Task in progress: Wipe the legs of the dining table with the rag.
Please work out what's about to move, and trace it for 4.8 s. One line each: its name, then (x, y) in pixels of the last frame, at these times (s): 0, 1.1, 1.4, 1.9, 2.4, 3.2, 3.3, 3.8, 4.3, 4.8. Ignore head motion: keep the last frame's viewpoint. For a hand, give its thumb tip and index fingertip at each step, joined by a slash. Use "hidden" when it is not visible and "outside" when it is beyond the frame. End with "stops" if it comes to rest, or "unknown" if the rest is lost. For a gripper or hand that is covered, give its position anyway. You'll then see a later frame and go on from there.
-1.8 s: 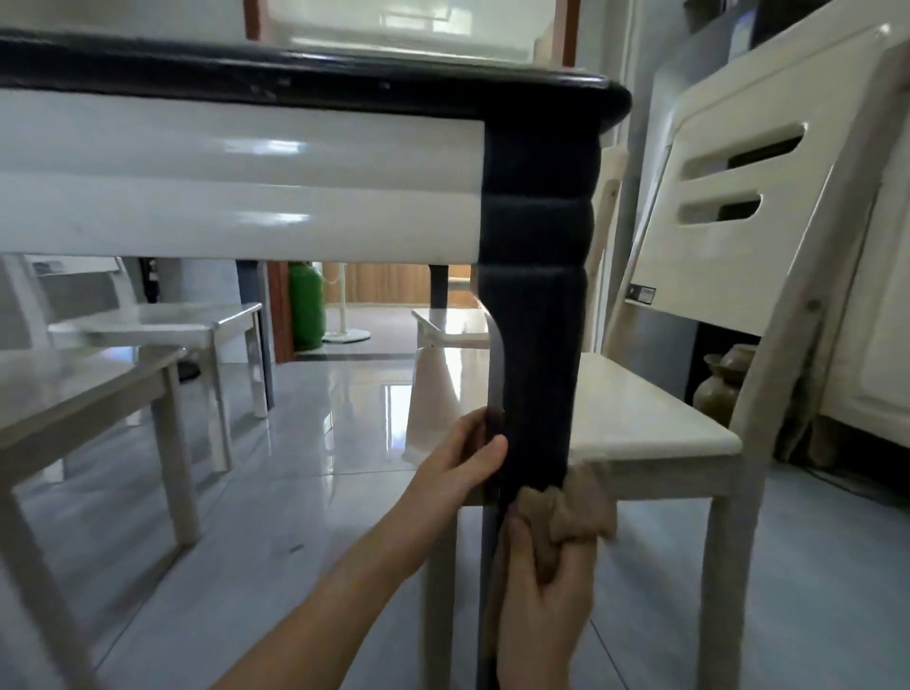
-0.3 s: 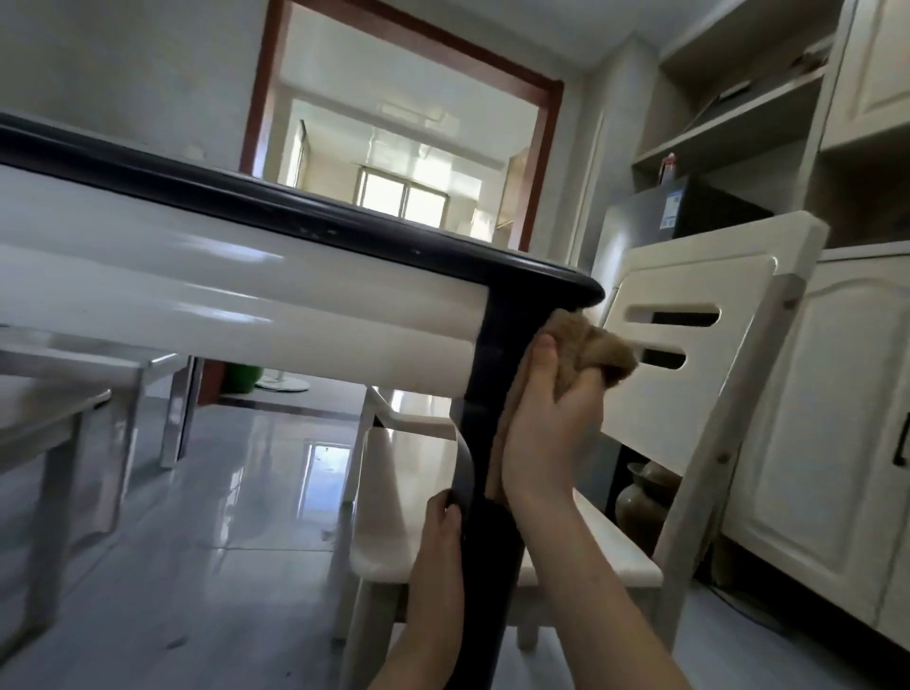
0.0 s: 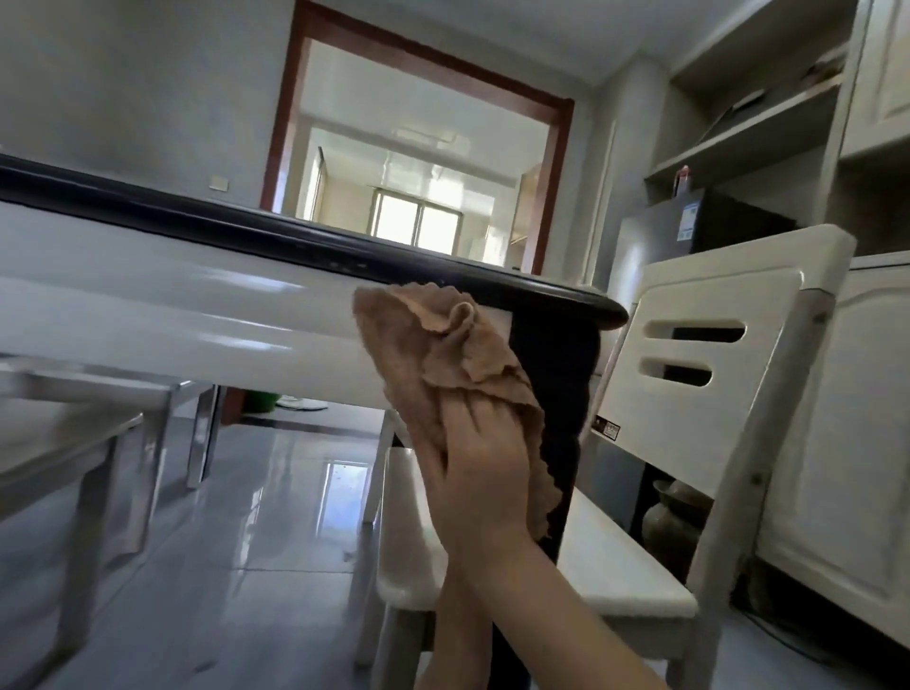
brown rag: hidden hidden (574, 354) (565, 448) outside hidden hidden hidden hidden outside

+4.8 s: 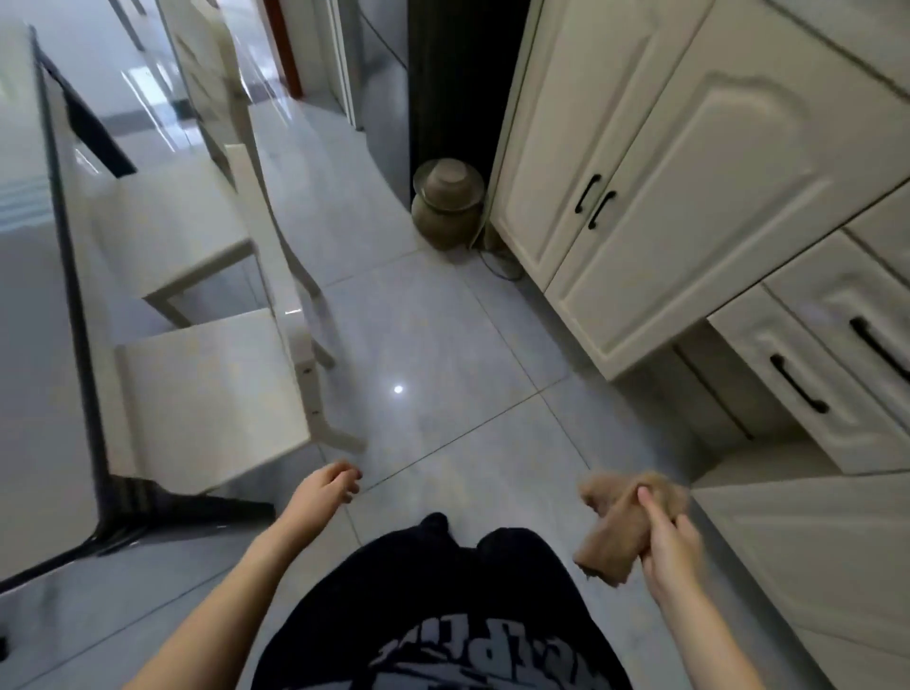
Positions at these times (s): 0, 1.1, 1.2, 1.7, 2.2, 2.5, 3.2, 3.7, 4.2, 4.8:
brown rag: (623, 519) (513, 168) (502, 145) (422, 50) outside outside outside outside outside outside
left hand: (350, 474)/(361, 483) (350, 240)/(363, 236) (334, 203)/(346, 200) (290, 132)/(301, 129) (241, 37)/(250, 33) outside outside outside outside outside
right hand: (641, 493)/(642, 497) (506, 149)/(514, 159) (497, 127)/(504, 135) (414, 35)/(419, 43) outside outside outside outside outside outside

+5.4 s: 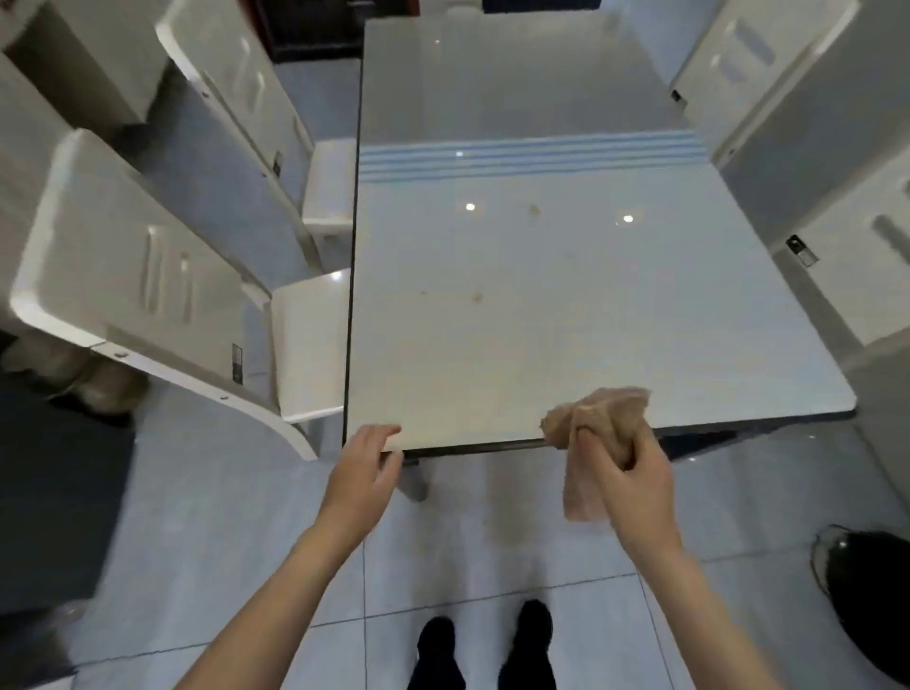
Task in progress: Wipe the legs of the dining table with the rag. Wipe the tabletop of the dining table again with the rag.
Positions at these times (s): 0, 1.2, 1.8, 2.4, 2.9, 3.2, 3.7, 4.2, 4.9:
brown rag: (594, 438) (532, 287) (391, 262) (406, 230) (697, 282) (497, 358) (499, 339) (460, 262) (581, 322)
left hand: (396, 450)/(400, 431) (401, 370)/(399, 343) stops
right hand: (583, 434)/(592, 421) (511, 311)/(502, 294) (366, 279)/(357, 271) (372, 236)/(369, 229) (667, 274)/(675, 268) (467, 367)/(460, 351) (465, 350)/(462, 331) (428, 276)/(430, 259) (553, 341)/(546, 321)

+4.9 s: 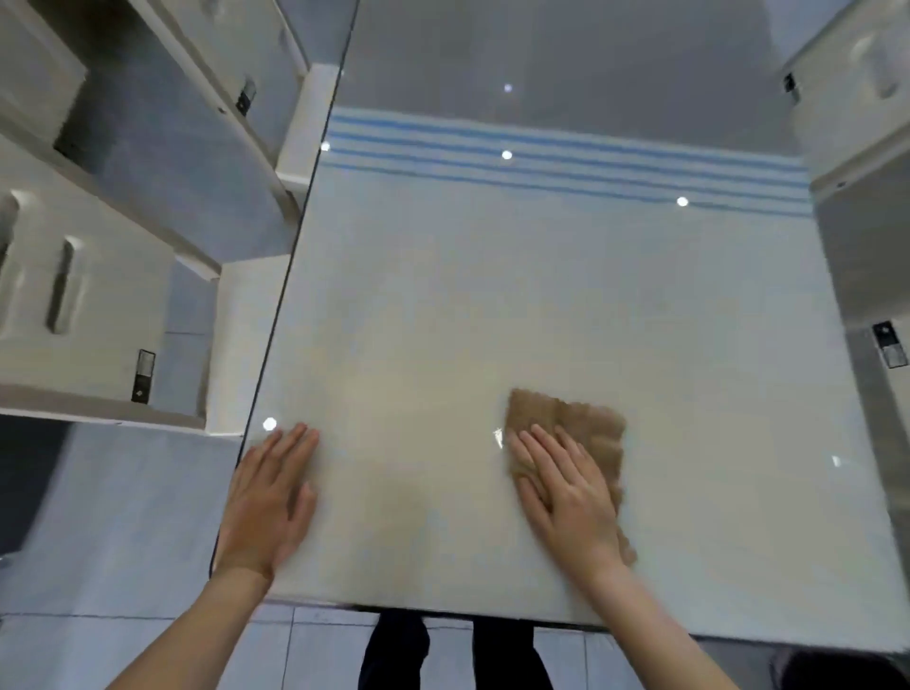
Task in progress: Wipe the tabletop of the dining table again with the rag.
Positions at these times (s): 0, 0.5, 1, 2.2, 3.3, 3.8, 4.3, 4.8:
brown rag: (569, 455) (626, 350) (636, 310) (790, 202) (730, 182) (681, 482) (818, 343) (623, 479)
left hand: (309, 478)/(312, 436) (323, 453)/(322, 433) (538, 338)/(540, 306) (546, 320)/(545, 298) (541, 330)/(542, 298) stops
right hand: (524, 475)/(524, 438) (580, 352)/(587, 321) (593, 318)/(599, 290) (755, 189)/(763, 180) (691, 184)/(687, 172) (674, 522)/(642, 492) (783, 353)/(785, 328) (580, 482)/(581, 455)

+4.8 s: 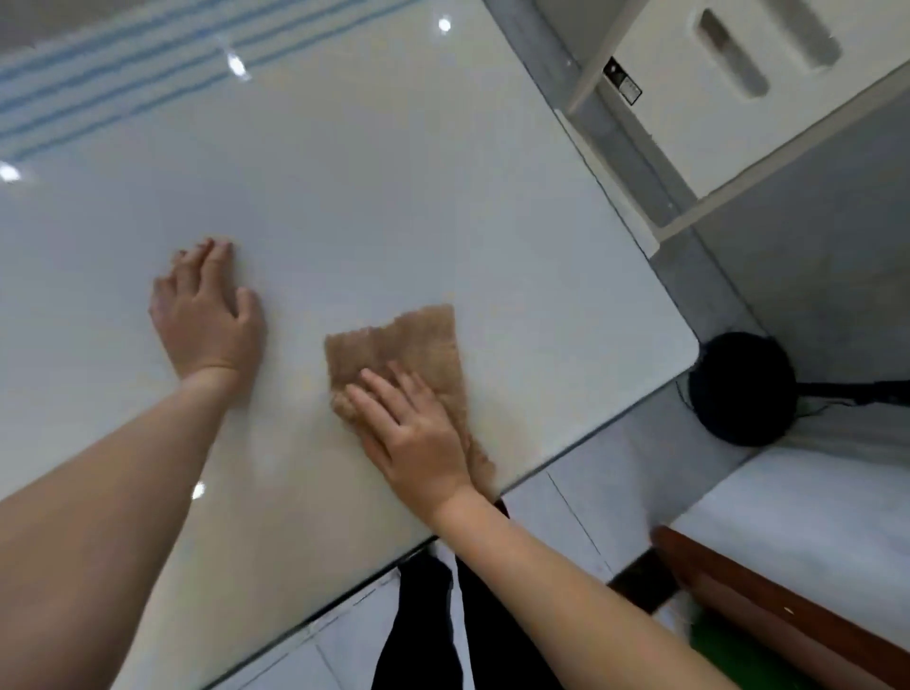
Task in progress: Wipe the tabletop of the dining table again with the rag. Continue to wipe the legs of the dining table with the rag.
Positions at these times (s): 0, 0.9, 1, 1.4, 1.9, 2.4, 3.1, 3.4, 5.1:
brown rag: (407, 384) outside outside (667, 514) (634, 393) (599, 384) (609, 377) (592, 381) (626, 380)
left hand: (240, 293)/(222, 249) outside outside (531, 515)/(531, 493) (583, 376)/(580, 357) (576, 375)/(576, 361) (575, 382)/(579, 358) (571, 366)/(575, 356) (574, 379)/(576, 356)
right hand: (363, 418)/(356, 389) outside/(603, 645) outside/(637, 631) (701, 490)/(690, 488) (654, 391)/(642, 384) (614, 378)/(612, 365) (623, 368)/(627, 359) (593, 377)/(595, 361) (625, 395)/(667, 366)

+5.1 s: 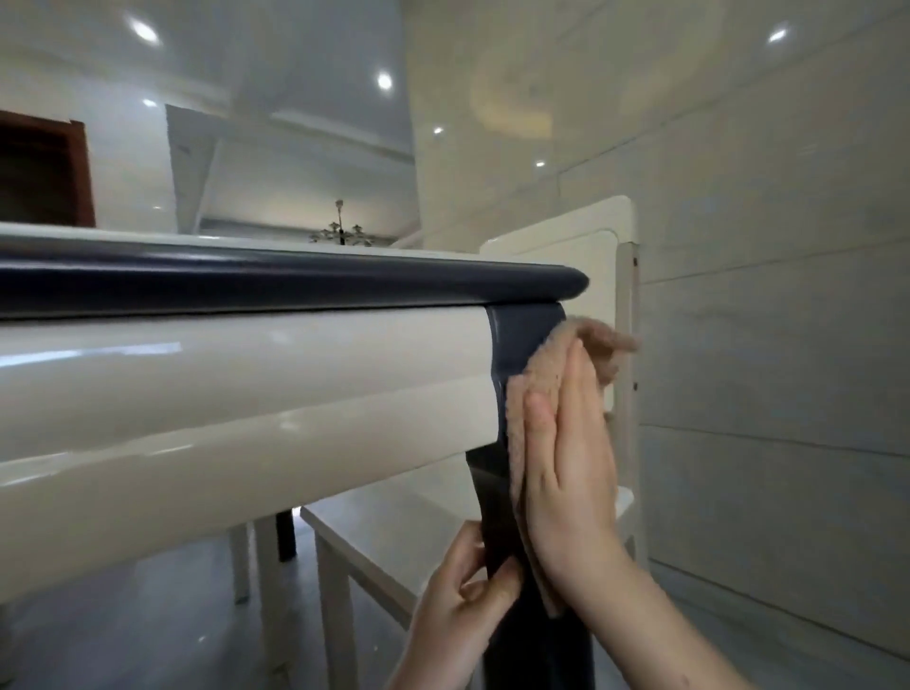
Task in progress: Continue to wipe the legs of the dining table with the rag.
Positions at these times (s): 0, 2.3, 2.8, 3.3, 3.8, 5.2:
brown rag: (547, 398) hidden hidden hidden outside outside

